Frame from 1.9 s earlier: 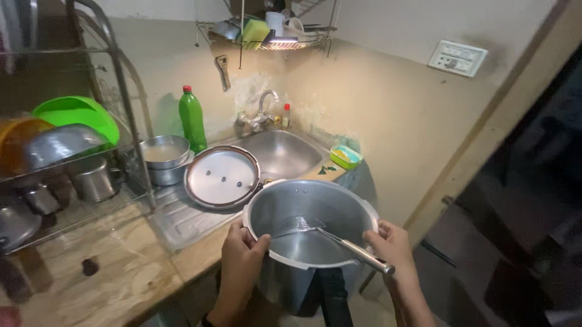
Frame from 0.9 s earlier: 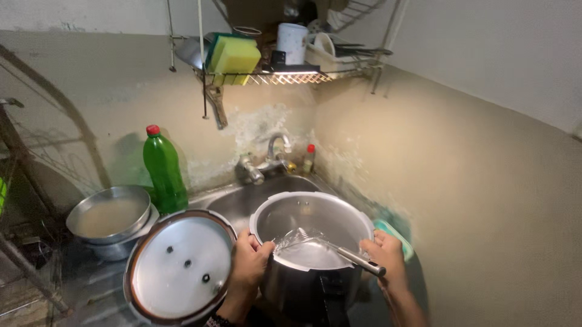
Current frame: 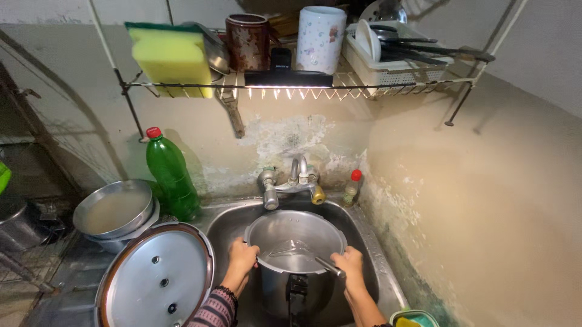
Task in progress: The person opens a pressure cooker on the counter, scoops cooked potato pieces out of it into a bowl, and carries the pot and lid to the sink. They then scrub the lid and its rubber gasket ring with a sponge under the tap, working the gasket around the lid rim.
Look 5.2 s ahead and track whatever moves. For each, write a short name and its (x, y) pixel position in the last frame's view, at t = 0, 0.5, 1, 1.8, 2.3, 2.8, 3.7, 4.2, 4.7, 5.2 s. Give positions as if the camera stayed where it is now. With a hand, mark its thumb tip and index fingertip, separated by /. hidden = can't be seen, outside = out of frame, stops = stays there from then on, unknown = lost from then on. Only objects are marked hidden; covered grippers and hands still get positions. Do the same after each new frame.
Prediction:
steel pressure cooker pot: (295, 254) (309, 252) (293, 260) (247, 292) (247, 292) (247, 292) (287, 277) (289, 266) (284, 265) (281, 264)
pressure cooker lid: (159, 282) (159, 282) (159, 282) (159, 294) (166, 285) (220, 269) (303, 257) (299, 248) (299, 247) (290, 245)
brown rubber gasket ring: (157, 282) (157, 282) (157, 282) (158, 295) (165, 287) (220, 269) (303, 256) (299, 248) (298, 247) (290, 244)
steel potato masher: (312, 257) (321, 264) (298, 280) (264, 300) (264, 300) hidden hidden hidden hidden hidden
left hand: (258, 250)/(253, 242) (271, 254)/(265, 244) (259, 256)/(248, 244) outside outside outside (240, 297)/(240, 279) (238, 273)/(243, 256) (240, 263)/(237, 257) (237, 280)/(238, 272)
right hand: (332, 254)/(340, 256) (337, 266)/(343, 261) (311, 287)/(312, 287) (281, 276)/(291, 259) (210, 281)/(214, 274) (263, 280)/(265, 274) (328, 284)/(331, 282) (311, 279)/(313, 276) (306, 272)/(308, 273) (301, 285)/(298, 288)

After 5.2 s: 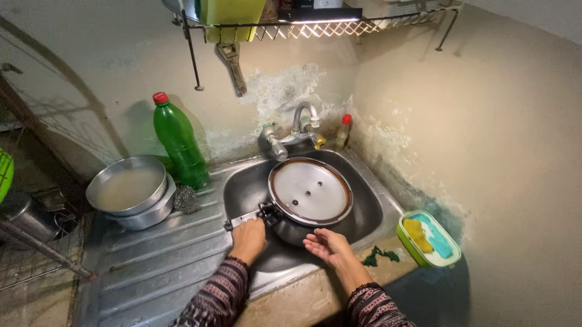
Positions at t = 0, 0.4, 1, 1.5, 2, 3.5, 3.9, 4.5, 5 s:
left hand: (261, 236)/(259, 228) (248, 230)/(250, 221) (279, 220)/(277, 210) (279, 194)/(284, 192) (284, 172)/(291, 169) (269, 215)/(267, 202) (265, 215)/(261, 203) stops
right hand: (318, 229)/(315, 233) (306, 207)/(303, 209) (286, 151)/(279, 161) (286, 160)/(290, 157) (291, 158)/(290, 158) (287, 221)/(295, 220) (287, 219)/(292, 218) (276, 206)/(282, 206) (280, 200)/(283, 201)

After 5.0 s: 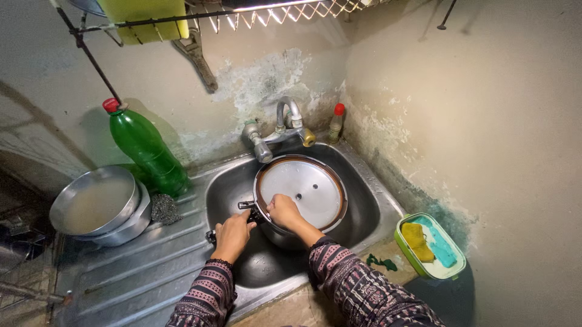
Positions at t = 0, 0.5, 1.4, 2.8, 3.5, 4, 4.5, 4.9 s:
brown rubber gasket ring: (301, 193) (307, 186) (312, 191) (311, 196) (311, 196) (311, 196) (303, 210) (303, 210)
thin yellow-green scrub sponge: (417, 243) (417, 243) (417, 243) (449, 229) (455, 217) (423, 197) (315, 213) (329, 202)
left hand: (254, 223)/(249, 213) (256, 223)/(250, 212) (256, 220)/(249, 204) (403, 248)/(408, 227) (407, 252)/(420, 228) (370, 236)/(374, 218) (266, 211)/(264, 203) (268, 203)/(264, 190)
right hand: (269, 206)/(272, 207) (284, 175)/(284, 182) (288, 213)/(290, 206) (439, 227)/(427, 212) (430, 224)/(430, 218) (406, 198)/(404, 192) (317, 218)/(311, 212) (324, 211)/(317, 203)

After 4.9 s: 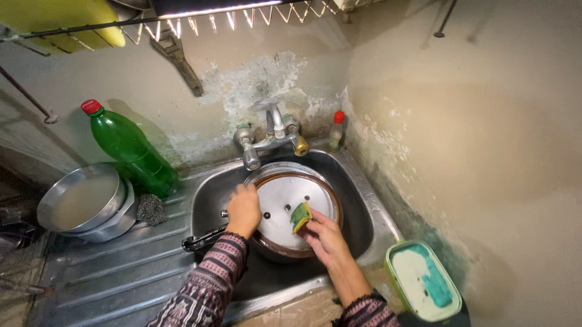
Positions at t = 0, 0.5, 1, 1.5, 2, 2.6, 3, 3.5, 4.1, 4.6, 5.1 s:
brown rubber gasket ring: (294, 213) (307, 216) (315, 216) (309, 206) (284, 212) (283, 220) (283, 223) (284, 229) (284, 232) (283, 230) (279, 234)
thin yellow-green scrub sponge: (300, 217) (300, 226) (292, 236) (277, 216) (228, 200) (222, 198) (225, 199) (236, 190) (253, 180) (236, 192) (226, 189)
left hand: (252, 204)/(250, 190) (267, 201)/(270, 197) (299, 217)/(305, 207) (252, 185)/(259, 181) (244, 199)/(248, 179) (239, 209)/(246, 186) (241, 209)/(248, 186) (245, 208)/(253, 187) (248, 210)/(255, 188) (245, 203)/(253, 185) (242, 191)/(253, 192)
right hand: (308, 221)/(303, 210) (309, 229)/(303, 220) (303, 229)/(300, 221) (299, 211)/(297, 200) (251, 195)/(249, 183) (239, 197)/(243, 192) (245, 197)/(245, 191) (254, 185)/(258, 181) (267, 175)/(269, 169) (256, 194)/(254, 184) (249, 202)/(241, 185)

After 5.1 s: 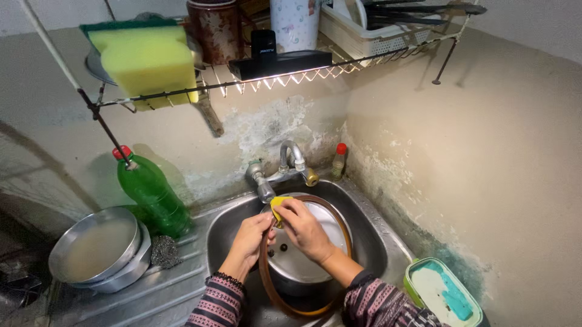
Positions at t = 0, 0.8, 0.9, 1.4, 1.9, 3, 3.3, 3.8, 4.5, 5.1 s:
thin yellow-green scrub sponge: (278, 208) (299, 198) (313, 196) (312, 195) (312, 192) (300, 190) (300, 193) (310, 189) (307, 192) (293, 196)
right hand: (285, 223)/(279, 207) (302, 211)/(300, 200) (312, 202)/(311, 194) (312, 201)/(311, 194) (312, 197)/(311, 189) (302, 205)/(300, 192) (304, 204)/(303, 194) (312, 200)/(309, 187) (306, 202)/(303, 192) (296, 214)/(292, 201)

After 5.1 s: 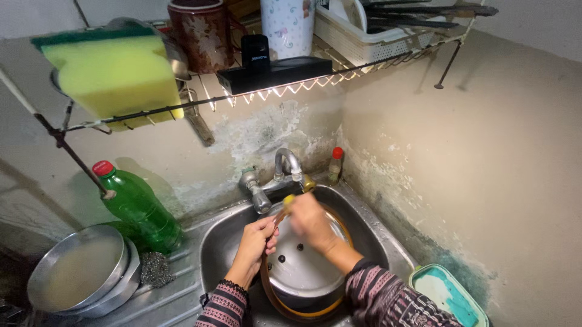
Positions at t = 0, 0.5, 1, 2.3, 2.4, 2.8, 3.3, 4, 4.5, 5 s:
thin yellow-green scrub sponge: (289, 203) (280, 209) (278, 211) (281, 207) (283, 207) (284, 210) (274, 212) (302, 204) (309, 201) (305, 198)
right hand: (292, 221)/(288, 208) (291, 225)/(283, 214) (289, 230)/(281, 219) (291, 224)/(284, 211) (294, 222)/(287, 207) (294, 227)/(287, 213) (286, 229)/(279, 216) (303, 214)/(300, 202) (308, 209)/(305, 197) (304, 213)/(301, 201)

